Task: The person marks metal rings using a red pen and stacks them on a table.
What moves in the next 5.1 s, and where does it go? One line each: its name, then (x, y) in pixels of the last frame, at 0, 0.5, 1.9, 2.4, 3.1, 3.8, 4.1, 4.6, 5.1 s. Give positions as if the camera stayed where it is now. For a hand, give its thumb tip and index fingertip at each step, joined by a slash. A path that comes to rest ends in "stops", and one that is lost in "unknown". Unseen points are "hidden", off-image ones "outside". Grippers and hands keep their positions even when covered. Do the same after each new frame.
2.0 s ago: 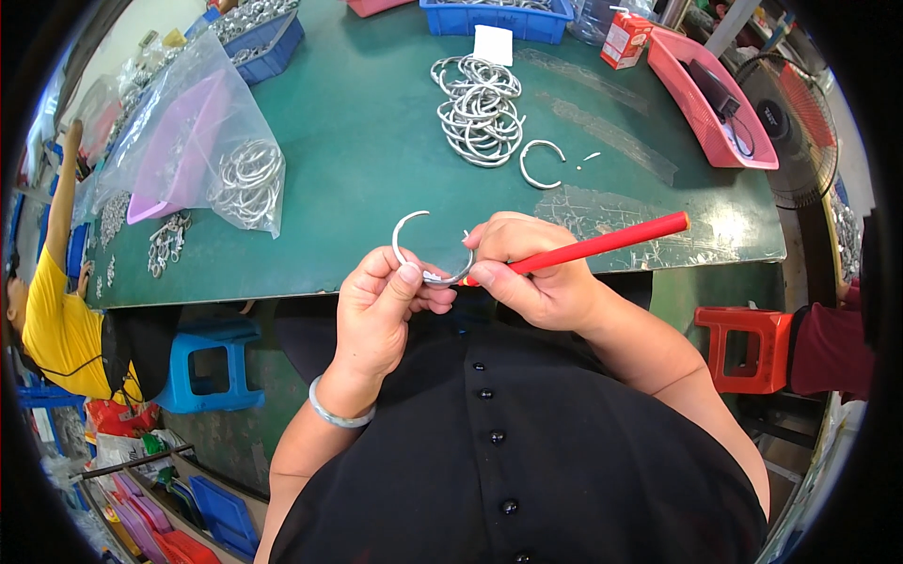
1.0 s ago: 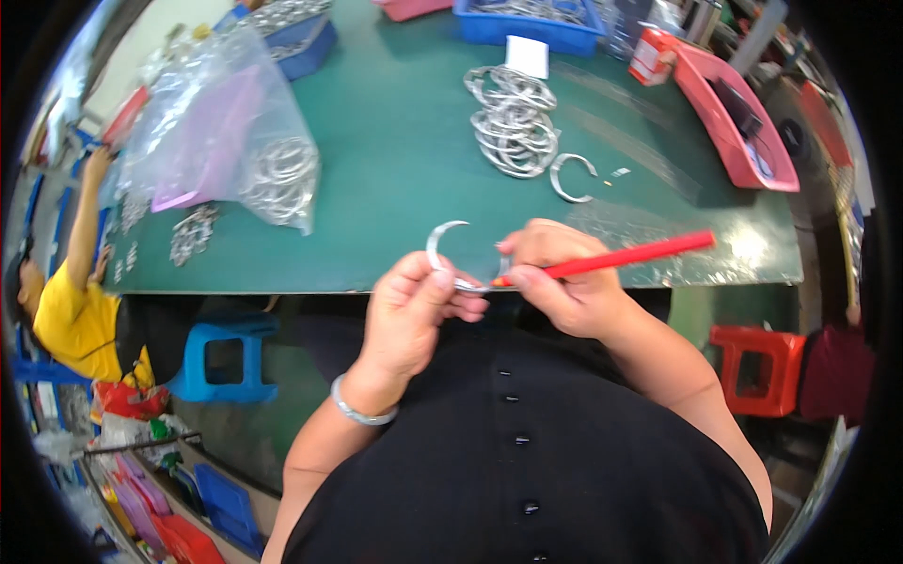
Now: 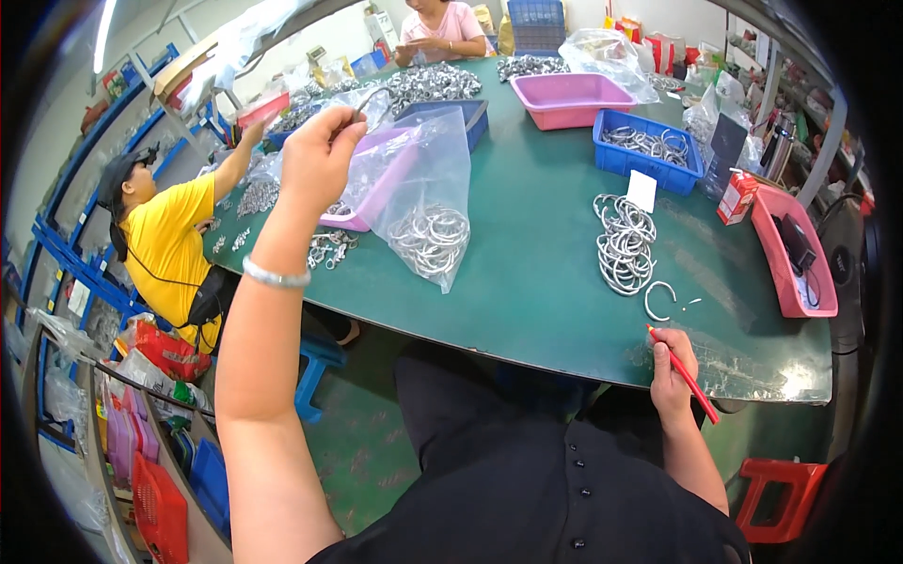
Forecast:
red marking pencil: (683, 372) (681, 365) (701, 383) (705, 383) (650, 297) (640, 297) (642, 296) (663, 283) (652, 292)
open silver metal ring: hidden hidden hidden hidden hidden hidden hidden (635, 269) (607, 288)
left hand: (361, 131)/(362, 122) (406, 153)/(405, 147) (468, 296)/(453, 266) (472, 300)/(455, 267) (475, 300)/(461, 276) (473, 302)/(458, 280) (470, 302)/(459, 282) (466, 303)/(457, 284) (553, 324)/(556, 303)
right hand: (660, 342)/(656, 335) (660, 335)/(658, 327) (676, 367)/(672, 353) (677, 372)/(675, 358) (643, 289)/(641, 267) (643, 276)/(635, 264) (646, 273)/(639, 263) (651, 270)/(653, 256) (626, 279)/(630, 257)

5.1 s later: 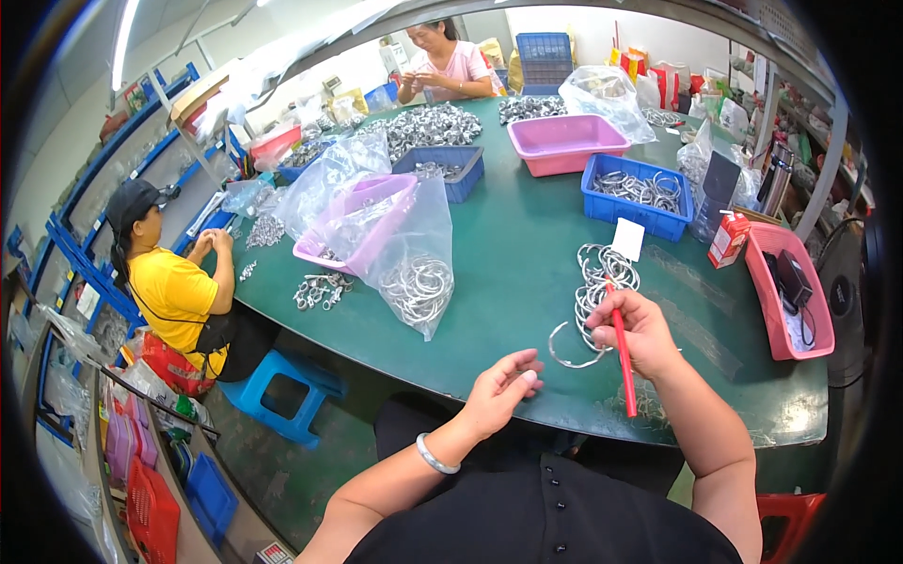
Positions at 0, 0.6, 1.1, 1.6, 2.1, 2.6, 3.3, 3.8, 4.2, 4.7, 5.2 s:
red marking pencil: (622, 347) (621, 350) (611, 369) (607, 377) (611, 380) (605, 385) (602, 392) (608, 377) (612, 374) (621, 363) (621, 362)
open silver metal ring: (577, 343) (553, 353) (549, 357) (536, 369) (539, 373) (542, 367) (545, 369) (543, 364) (549, 363) (555, 358) (567, 376)
left hand: (525, 375)/(531, 353) (525, 358)/(537, 359) (521, 360)/(532, 361) (528, 368)/(539, 368) (525, 370)/(541, 369) (517, 364)/(530, 357) unknown
right hand: (597, 334)/(601, 312) (589, 333)/(586, 320) (580, 353)/(579, 337) (573, 365)/(575, 350) (574, 371)/(576, 355) (572, 381)/(575, 366) (570, 382)/(570, 369) (576, 363)/(576, 353) (575, 360)/(575, 352) stops

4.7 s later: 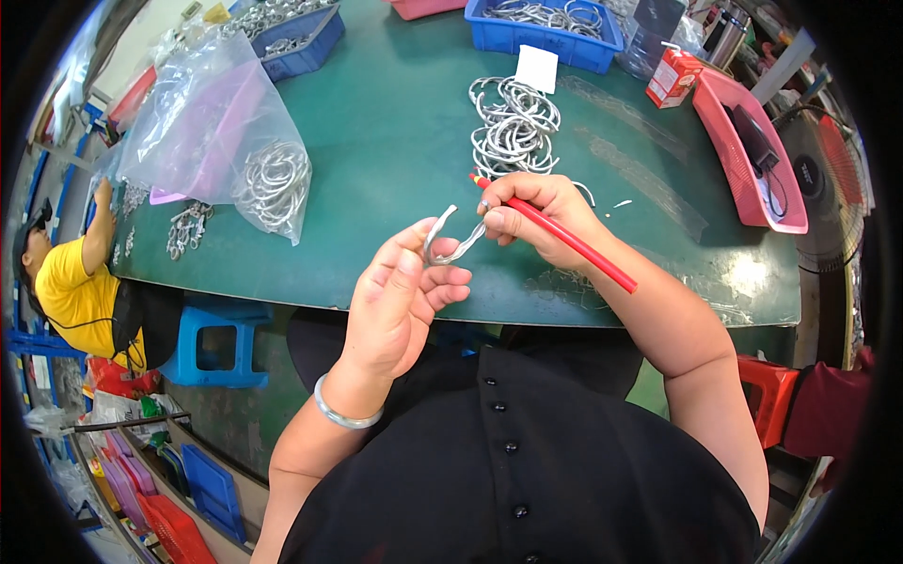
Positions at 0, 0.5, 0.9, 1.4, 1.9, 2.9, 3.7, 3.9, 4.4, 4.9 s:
red marking pencil: (555, 231) (554, 229) (552, 223) (557, 210) (553, 212) (548, 221) (562, 230) (557, 261) (557, 268) (564, 234)
open silver metal ring: (454, 237) (479, 258) (474, 249) (467, 234) (463, 236) (454, 238) (439, 246) stops
left hand: (408, 251)/(435, 226) (461, 252)/(484, 258) (455, 251)/(469, 264) (425, 239)/(440, 248) (423, 242)/(437, 249) (412, 240)/(430, 250) (401, 245)/(417, 253) stops
right hand: (486, 220)/(485, 217) (487, 225)/(479, 225) (485, 219)/(473, 221) (494, 208)/(482, 207) (487, 215)/(478, 207) (479, 221)/(472, 217) (494, 236)/(486, 226) (490, 272)/(496, 260) (490, 270)/(497, 263) (496, 245)/(489, 240)

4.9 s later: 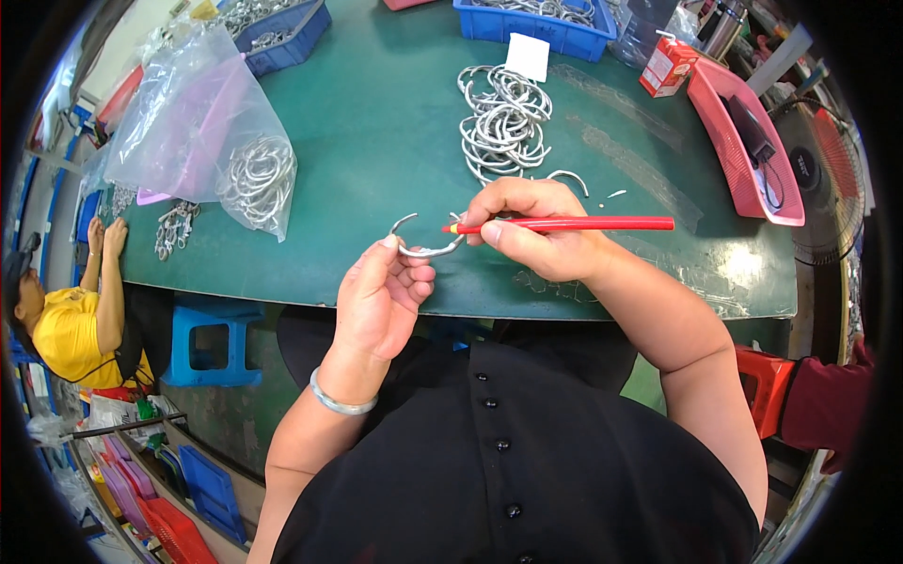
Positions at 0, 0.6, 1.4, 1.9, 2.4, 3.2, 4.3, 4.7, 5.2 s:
red marking pencil: (559, 224) (571, 241) (575, 226) (571, 249) (572, 250) (558, 217) (555, 201) (552, 213) (540, 226)
open silver metal ring: (427, 235) (425, 236) (424, 236) (426, 236) (427, 236) (420, 235) (437, 236) (426, 238) (121, 71)
right hand: (488, 235)/(480, 230) (499, 256)/(506, 253) (497, 240)/(510, 239) (491, 258)/(502, 253) (492, 257)/(503, 252) (485, 197)/(476, 183) (474, 209)/(473, 197) (477, 211)/(472, 197) (482, 210)/(475, 199)

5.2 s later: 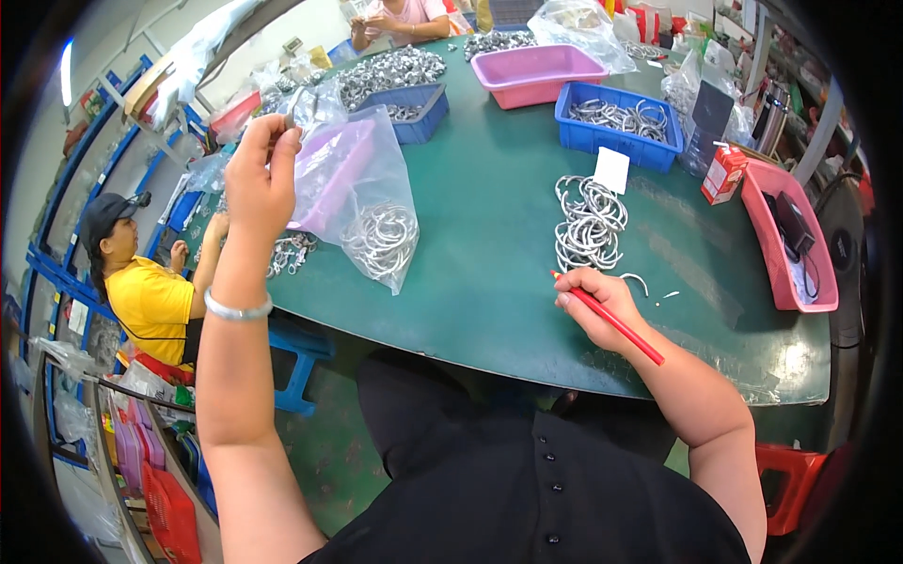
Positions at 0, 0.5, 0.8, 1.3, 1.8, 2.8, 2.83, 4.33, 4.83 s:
red marking pencil: (607, 316) (609, 309) (609, 301) (628, 279) (654, 235) (666, 208) (661, 207) (644, 235) (644, 240)
open silver metal ring: hidden hidden hidden (599, 236) (603, 226) (603, 215) (598, 212) (586, 221) (600, 216)
left hand: (295, 134)/(296, 130) (348, 166)/(343, 147) (478, 293)/(478, 277) (506, 334)/(507, 325) (503, 338)/(508, 330) (499, 333)/(504, 330) (499, 332)/(504, 328) (572, 229)/(569, 213) (586, 218)/(582, 212)
right hand: (565, 299)/(560, 289) (582, 274)/(579, 261) (608, 281)/(606, 269) (622, 243)/(618, 237) (625, 218)/(629, 204) (615, 202)/(621, 191) (614, 202)/(621, 190) (612, 214)/(617, 203) (624, 212)/(622, 204)

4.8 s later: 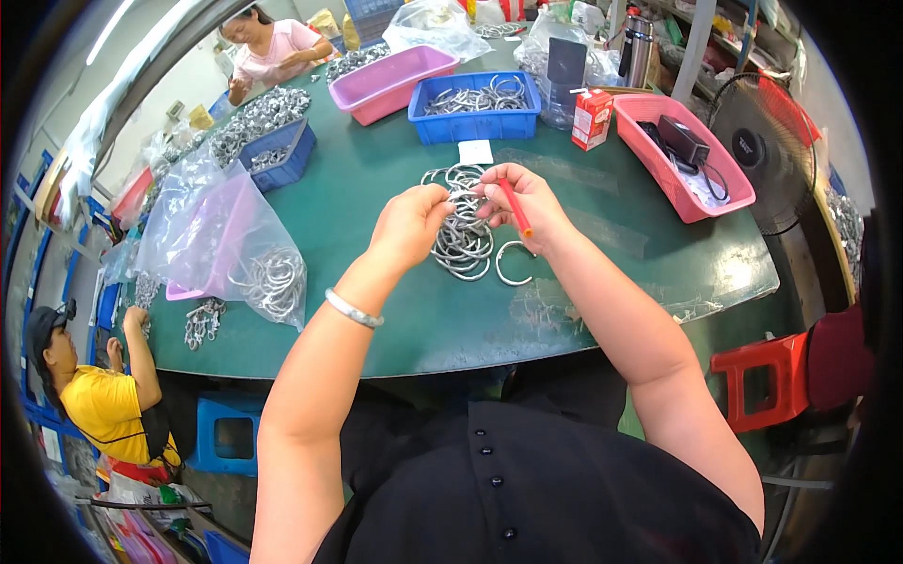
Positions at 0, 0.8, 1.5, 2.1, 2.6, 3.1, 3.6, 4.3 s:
red marking pencil: (515, 206) (485, 312) (473, 338) (445, 353) (444, 357) (434, 369) (458, 350) (472, 348)
open silver metal ring: (463, 197) (413, 284) (411, 304) (402, 324) (402, 329) (395, 340) (402, 328) (431, 336)
left hand: (449, 204)/(445, 200) (398, 307)/(396, 283) (401, 327)/(406, 314) (400, 330)/(418, 320) (402, 335)/(420, 324) (404, 340)/(421, 330) (391, 340)/(402, 326) (403, 350)/(408, 337)
right hand: (486, 186)/(483, 179) (450, 279)/(445, 262) (449, 315)/(442, 306) (432, 344)/(422, 327) (428, 347)/(423, 326) (419, 362)/(408, 341) (446, 339)/(440, 310) (458, 333)/(451, 304)

